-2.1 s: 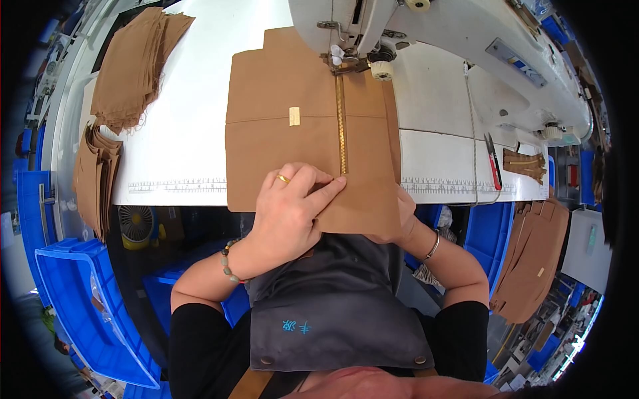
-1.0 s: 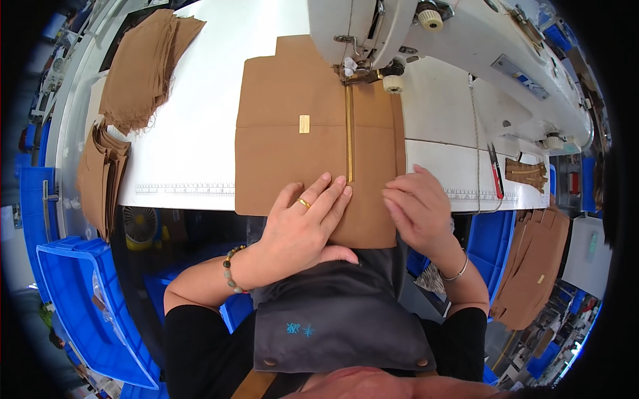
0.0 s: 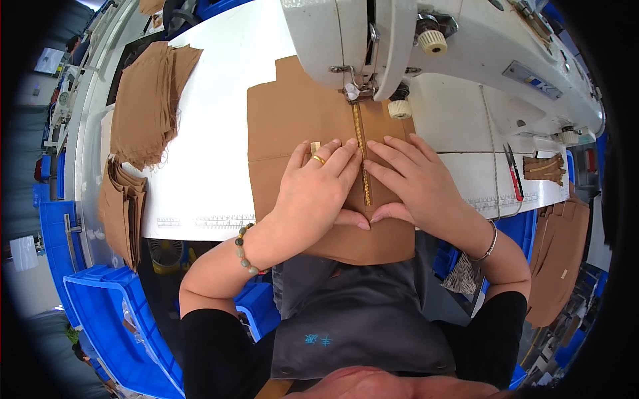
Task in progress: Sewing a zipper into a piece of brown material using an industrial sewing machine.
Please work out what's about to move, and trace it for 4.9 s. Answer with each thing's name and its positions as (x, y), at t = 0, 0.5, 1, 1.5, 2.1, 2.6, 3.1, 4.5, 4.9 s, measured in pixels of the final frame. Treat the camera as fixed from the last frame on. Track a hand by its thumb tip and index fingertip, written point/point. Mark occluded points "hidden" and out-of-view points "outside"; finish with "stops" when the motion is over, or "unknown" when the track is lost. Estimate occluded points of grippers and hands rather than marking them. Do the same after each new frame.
brown panel with gold zipper: (329, 140) (329, 129) (328, 116) (322, 111) (312, 99) (305, 90) (307, 89) (305, 87) (307, 82)
left hand: (359, 222)/(356, 152) (354, 188)/(349, 120) (356, 180)/(345, 124) (354, 177)/(352, 139) (354, 159)/(350, 125) unknown
right hand: (377, 216)/(372, 166) (371, 186)/(364, 134) (372, 178)/(364, 136) (372, 180)/(363, 144) (370, 161)/(365, 129) (369, 156)/(363, 118) (384, 138)/(374, 114) (375, 147)/(374, 122) unknown

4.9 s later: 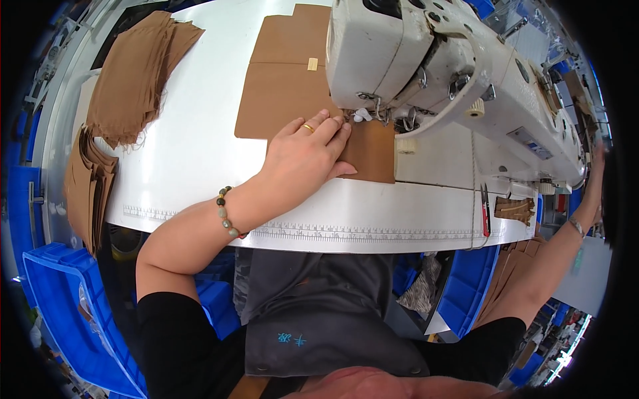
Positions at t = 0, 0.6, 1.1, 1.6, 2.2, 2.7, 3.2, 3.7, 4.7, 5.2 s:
brown panel with gold zipper: (308, 90) (309, 90) (310, 90) (309, 93) (398, 152) (391, 150) (392, 149) (396, 145) (371, 137) (377, 130)

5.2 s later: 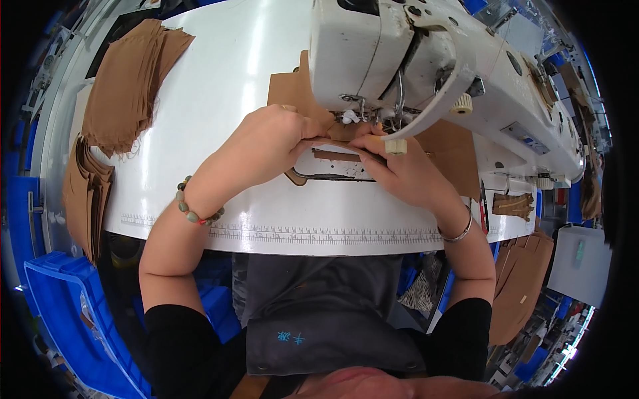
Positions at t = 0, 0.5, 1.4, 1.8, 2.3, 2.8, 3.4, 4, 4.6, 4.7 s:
brown panel with gold zipper: (369, 130) (360, 136) (352, 133) (350, 138) (360, 135) (364, 136) (376, 132) stops
left hand: (308, 142)/(318, 136) (291, 211)/(293, 200) (313, 131)/(321, 108) (295, 110)/(304, 85) (328, 170)/(335, 139) (332, 165)/(338, 131) (346, 161)/(346, 130) (347, 161)/(347, 130) (350, 165)/(349, 133) (349, 165)/(348, 133)
right hand: (365, 163)/(356, 150) (358, 168)/(348, 145) (365, 169)/(357, 151) (342, 197)/(352, 154) (356, 189)/(355, 140) (361, 179)/(360, 130) unknown

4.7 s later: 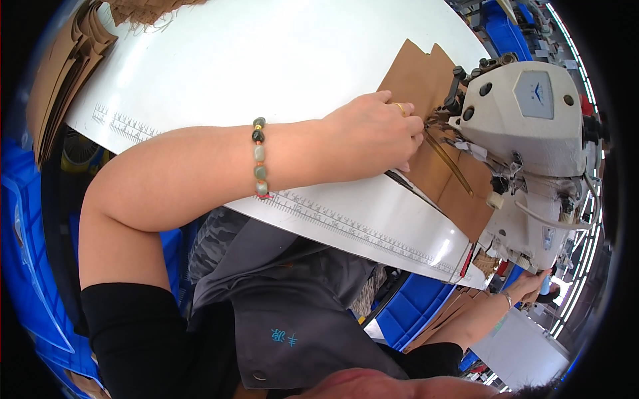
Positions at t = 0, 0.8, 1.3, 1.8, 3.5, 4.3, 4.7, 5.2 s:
left hand: (400, 168)/(413, 138) (386, 160)/(409, 134) (380, 158)/(399, 129) (383, 158)/(399, 132) (390, 151)/(402, 125) (387, 149)/(401, 123) (385, 146)/(400, 121) (435, 189)/(447, 166)
right hand: (550, 271)/(547, 260) (550, 253)/(547, 248) (492, 225)/(495, 217) (410, 162)/(410, 150) (556, 251)/(554, 253) (532, 272)/(533, 261) (533, 264)/(534, 256) (525, 266)/(528, 258)

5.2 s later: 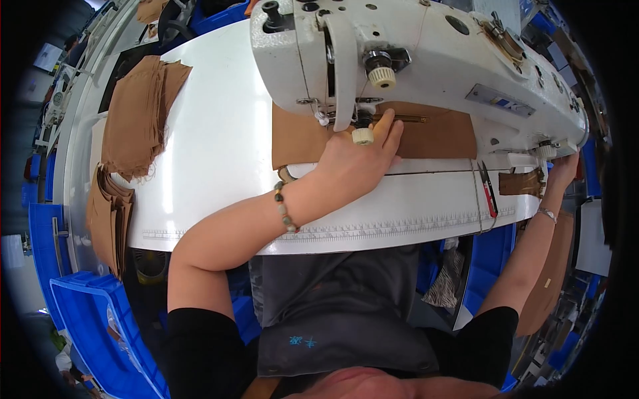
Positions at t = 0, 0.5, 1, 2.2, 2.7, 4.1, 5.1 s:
brown panel with gold zipper: (374, 126) (365, 191) (357, 197) (362, 199) (363, 197) (361, 187) (362, 174)
left hand: (394, 157)/(389, 131) (334, 209)/(338, 190) (316, 175)/(313, 142) (331, 189)/(327, 144) (335, 188)/(325, 145) (328, 186)/(324, 139) (280, 205)/(281, 193)
right hand: (576, 148)/(573, 137) (408, 172)/(411, 157) (340, 185)/(338, 147) (344, 184)/(337, 129) (343, 187)/(343, 132) (341, 196)/(340, 143) (365, 240)/(348, 217)

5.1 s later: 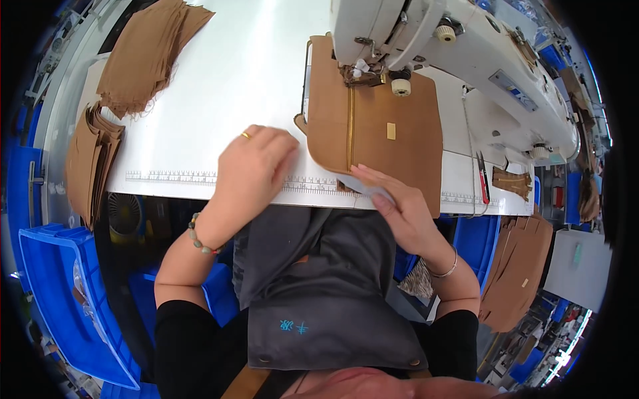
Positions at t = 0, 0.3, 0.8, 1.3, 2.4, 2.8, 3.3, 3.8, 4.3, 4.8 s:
brown panel with gold zipper: (377, 135) (377, 133) (379, 133) (390, 134) (399, 135) (385, 135) (373, 149) (368, 148) (369, 148) (371, 138)
left hand: (289, 154)/(292, 141) (327, 186)/(332, 180) (327, 188)/(336, 180) (337, 189)/(336, 176) (348, 195)/(344, 179) (334, 206)/(335, 186) (283, 175)/(293, 155) (331, 191)/(335, 137) (334, 196)/(341, 132) (335, 178)/(342, 116)
right hand: (372, 199)/(356, 175) (378, 189)/(358, 171) (376, 195)/(356, 175) (450, 162)/(438, 151) (433, 173)/(431, 159) (393, 190)/(379, 168) (360, 210)/(345, 183) (351, 201)/(353, 160) (351, 200)/(355, 139) (355, 181)/(357, 121)

